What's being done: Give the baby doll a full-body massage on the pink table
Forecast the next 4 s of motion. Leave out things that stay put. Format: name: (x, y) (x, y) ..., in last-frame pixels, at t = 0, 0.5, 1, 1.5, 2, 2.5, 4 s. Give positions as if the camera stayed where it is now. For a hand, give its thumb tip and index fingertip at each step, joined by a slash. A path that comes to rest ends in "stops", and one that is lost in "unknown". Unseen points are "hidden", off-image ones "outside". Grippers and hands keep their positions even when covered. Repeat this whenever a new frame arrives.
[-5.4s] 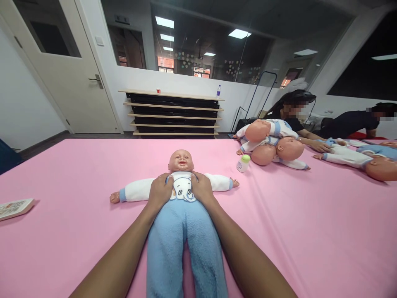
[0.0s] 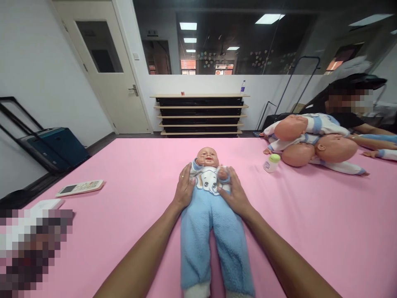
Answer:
right hand: (222, 188)/(228, 169) (248, 177)/(245, 174) (228, 184)/(233, 169) (217, 193)/(220, 174) (250, 176)/(247, 173) (236, 178)/(241, 168) (227, 184)/(230, 169)

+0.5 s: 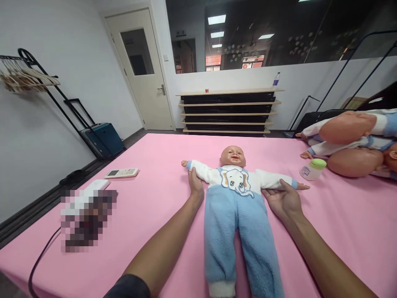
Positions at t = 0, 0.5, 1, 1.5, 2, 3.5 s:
right hand: (279, 181)/(275, 177) (254, 186)/(261, 170) (242, 194)/(246, 174) (281, 181)/(277, 176) (265, 181)/(271, 171) (253, 186)/(258, 170)

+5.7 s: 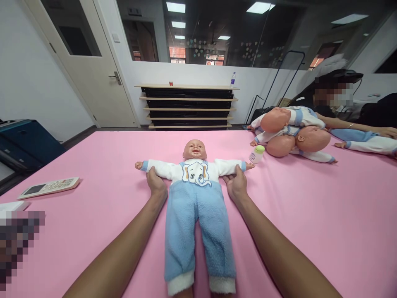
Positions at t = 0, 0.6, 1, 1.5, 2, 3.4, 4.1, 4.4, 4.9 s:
right hand: (238, 166)/(235, 162) (206, 179)/(206, 164) (204, 181)/(206, 163) (241, 167)/(238, 164) (204, 182)/(207, 163) (235, 166)/(241, 158) (200, 187)/(198, 170) (226, 169)/(237, 158) (242, 166)/(243, 164)

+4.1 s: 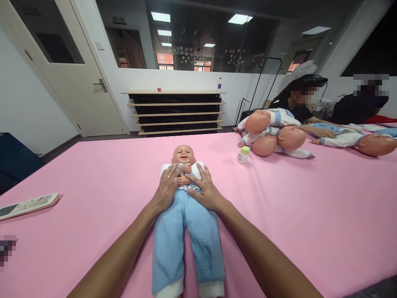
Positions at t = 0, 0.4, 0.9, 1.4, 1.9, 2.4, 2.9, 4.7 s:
left hand: (177, 179)/(183, 167) (151, 172)/(143, 166) (141, 175)/(119, 170) outside/(159, 293) outside unknown
right hand: (188, 192)/(186, 175) (213, 172)/(223, 160) (229, 167)/(230, 165) (226, 168)/(232, 161) (220, 169)/(224, 162) (218, 170)/(220, 165) (205, 175)/(211, 159) (211, 171)/(213, 158)

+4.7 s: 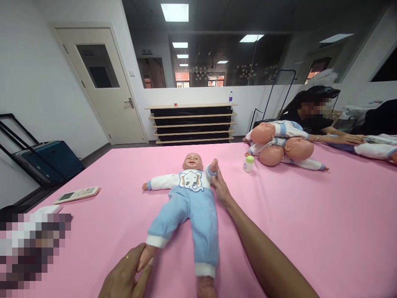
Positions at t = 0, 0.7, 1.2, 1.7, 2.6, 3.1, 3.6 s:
left hand: (151, 256)/(152, 246) (190, 223)/(190, 226) unknown
right hand: (214, 175)/(217, 165) (203, 185)/(200, 175) (235, 173)/(234, 171) (218, 166)/(218, 164) (213, 163)/(214, 165) (231, 172)/(234, 171) (194, 168)/(197, 169)

